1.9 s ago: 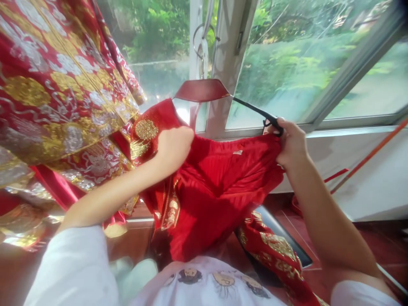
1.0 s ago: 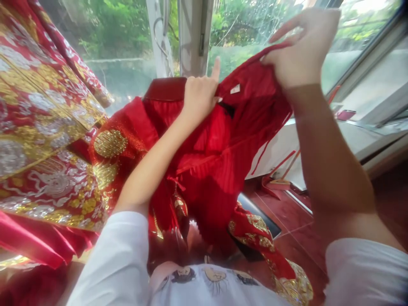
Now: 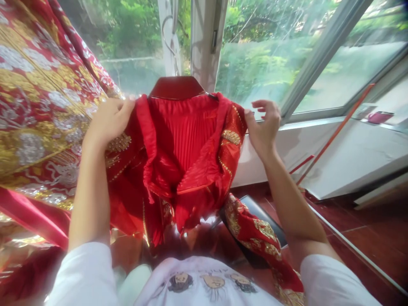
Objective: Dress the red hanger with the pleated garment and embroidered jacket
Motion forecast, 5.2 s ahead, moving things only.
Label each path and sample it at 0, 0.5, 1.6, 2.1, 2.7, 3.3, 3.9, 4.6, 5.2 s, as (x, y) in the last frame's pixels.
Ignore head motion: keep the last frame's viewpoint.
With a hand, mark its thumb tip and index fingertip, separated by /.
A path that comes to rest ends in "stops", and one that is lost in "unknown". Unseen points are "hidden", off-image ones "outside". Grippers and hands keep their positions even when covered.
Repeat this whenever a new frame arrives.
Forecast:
red pleated skirt with gold embroidery: (182, 162) (181, 166) (195, 161) (180, 165) (196, 155) (182, 163) (182, 165) (183, 164) (185, 171)
red hanger with metal hook: (177, 88) (166, 88) hidden (166, 88) (162, 88) (163, 87) (170, 89) (176, 90) (177, 88)
left hand: (137, 100)/(132, 122) (224, 88)/(211, 93) unknown
right hand: (245, 114)/(246, 114) (232, 121)/(226, 114) (232, 108)/(224, 105) (228, 129)/(226, 127) (260, 74)/(270, 89) (233, 124)/(244, 134) unknown

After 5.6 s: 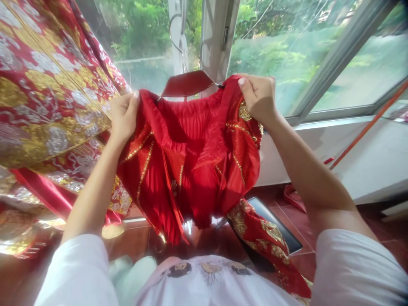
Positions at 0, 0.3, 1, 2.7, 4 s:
red pleated skirt with gold embroidery: (191, 157) (194, 156) (192, 156) (203, 154) (188, 149)
left hand: (140, 92)/(130, 113) (146, 103)/(139, 120) (175, 182)/(170, 185) (189, 143)/(190, 156) (193, 193)/(195, 189)
right hand: (238, 82)/(233, 86) (231, 97)/(228, 85) (244, 166)/(238, 162) unknown

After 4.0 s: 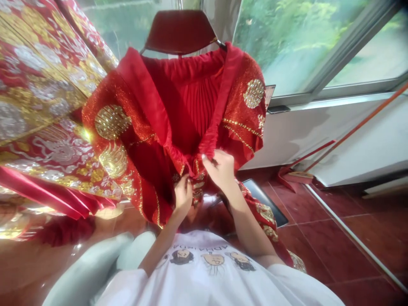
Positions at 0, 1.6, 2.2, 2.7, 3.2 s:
left hand: (188, 180)/(190, 175) (190, 192)/(193, 195) (181, 183)/(184, 186) (176, 182)/(179, 183) (177, 174)/(180, 174)
right hand: (205, 155)/(211, 166) (192, 183)/(196, 189) (185, 161)/(185, 170) (180, 188)/(184, 199) (192, 165)/(194, 165)

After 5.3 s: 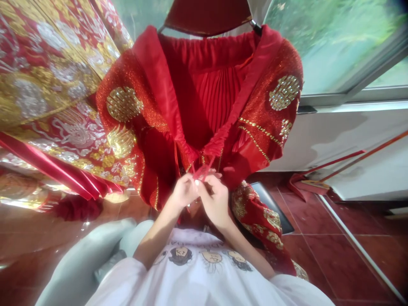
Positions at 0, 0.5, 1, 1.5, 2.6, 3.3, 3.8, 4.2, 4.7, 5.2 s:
red pleated skirt with gold embroidery: (201, 119) (199, 123) (197, 123) (205, 134) (202, 135) (204, 143) (204, 142) stops
right hand: (198, 182)/(196, 184) (199, 182)/(197, 185) (200, 181)/(200, 187) (238, 168)/(230, 159) (224, 107)/(216, 111) (274, 65)/(274, 57) (219, 99)/(230, 81) (216, 73)/(205, 49) (207, 84)/(192, 56) (205, 89)/(193, 55)

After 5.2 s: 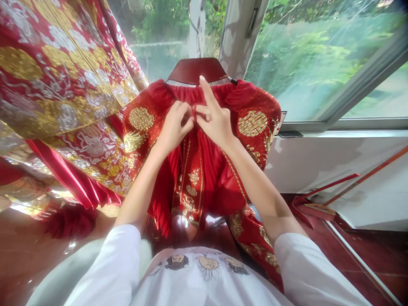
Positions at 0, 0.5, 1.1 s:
left hand: (191, 118)/(191, 120) (181, 121)/(182, 122) (184, 110)/(181, 106)
right hand: (200, 115)/(191, 94) (212, 115)/(204, 91) (212, 111)/(212, 90)

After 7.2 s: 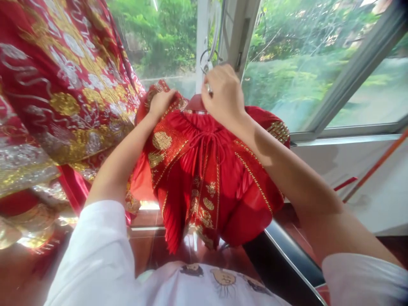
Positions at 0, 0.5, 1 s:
red and gold embroidered jacket: (145, 132) (142, 148) (132, 124)
left hand: (172, 100)/(175, 100) (176, 106)/(176, 105) (126, 95)/(118, 87)
right hand: (203, 85)/(201, 90) (169, 94)/(175, 82) (187, 93)/(188, 88)

